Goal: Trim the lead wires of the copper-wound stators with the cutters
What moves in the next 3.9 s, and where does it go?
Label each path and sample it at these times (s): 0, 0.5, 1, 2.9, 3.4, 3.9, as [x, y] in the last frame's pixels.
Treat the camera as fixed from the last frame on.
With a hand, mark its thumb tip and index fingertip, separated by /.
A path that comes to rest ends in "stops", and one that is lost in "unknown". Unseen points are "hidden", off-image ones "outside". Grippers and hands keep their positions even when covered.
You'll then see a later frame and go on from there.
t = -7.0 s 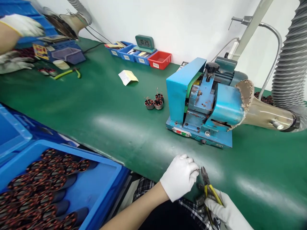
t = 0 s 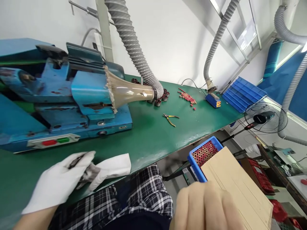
copper-wound stator: hidden hidden outside outside outside [64, 172]

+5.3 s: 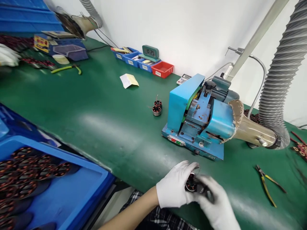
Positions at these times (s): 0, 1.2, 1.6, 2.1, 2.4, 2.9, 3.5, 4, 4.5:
copper-wound stator: [191, 183] [191, 182] [191, 181] [191, 180] [190, 179] [193, 180] [186, 179] [188, 180] [192, 182]
left hand: [195, 195]/[199, 166] [195, 192]/[193, 185] [194, 194]/[191, 187] [194, 193]/[190, 186] [191, 190]/[191, 186] [178, 192]/[183, 178] [190, 191]/[191, 174] [192, 193]/[200, 168] [191, 184]/[194, 184]
right hand: [200, 189]/[200, 177] [198, 180]/[197, 184] [200, 189]/[198, 192] [212, 178]/[210, 172] [199, 189]/[196, 189] [208, 191]/[205, 188] [216, 191]/[211, 185] [194, 190]/[188, 173] [207, 177]/[204, 186]

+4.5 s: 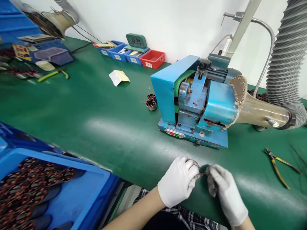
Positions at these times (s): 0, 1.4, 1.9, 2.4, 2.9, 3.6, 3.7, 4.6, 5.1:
yellow-handled cutters: [277, 164] [277, 164] [277, 164] [277, 164] [277, 164] [277, 164] [277, 164] [276, 160] [215, 199]
copper-wound stator: [195, 174] [189, 172] [192, 181] [197, 186] [196, 181] [190, 181] [191, 179] hidden hidden
left hand: [195, 177]/[197, 175] [194, 184]/[196, 167] [201, 192]/[199, 181] [202, 208]/[213, 211] [199, 194]/[204, 190] [191, 188]/[196, 175] [192, 193]/[196, 174] [198, 181]/[201, 183] [198, 182]/[198, 183]
right hand: [211, 168]/[209, 177] [202, 177]/[197, 174] [210, 182]/[203, 181] [211, 188]/[209, 189] [209, 188]/[209, 194] [199, 178]/[197, 184] [204, 180]/[198, 183] [264, 156]/[280, 159] [214, 207]/[213, 194]

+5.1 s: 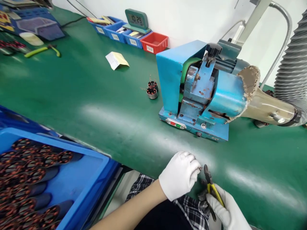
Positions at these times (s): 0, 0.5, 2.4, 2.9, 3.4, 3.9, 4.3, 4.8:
yellow-handled cutters: [211, 187] [206, 191] [292, 192] stops
copper-wound stator: [152, 93] [152, 93] [152, 93] [152, 93] [151, 91] [172, 158] [201, 168] [199, 167]
right hand: [210, 194]/[209, 183] [204, 192]/[204, 186] unknown

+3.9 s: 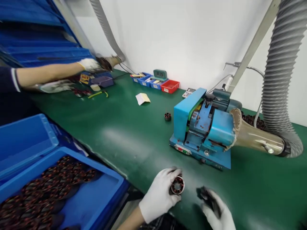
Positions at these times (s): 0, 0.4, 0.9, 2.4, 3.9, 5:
copper-wound stator: [177, 185] [205, 199] [203, 197] [200, 199] [199, 198] hidden
left hand: [174, 196]/[181, 172] [208, 211]/[210, 181] [205, 215]/[208, 181] [205, 216]/[205, 193] [204, 213]/[204, 189] outside/[223, 191]
right hand: [201, 201]/[203, 189] [217, 195]/[215, 194] [207, 189]/[207, 188] [209, 207]/[209, 195] [214, 203]/[216, 194] unknown

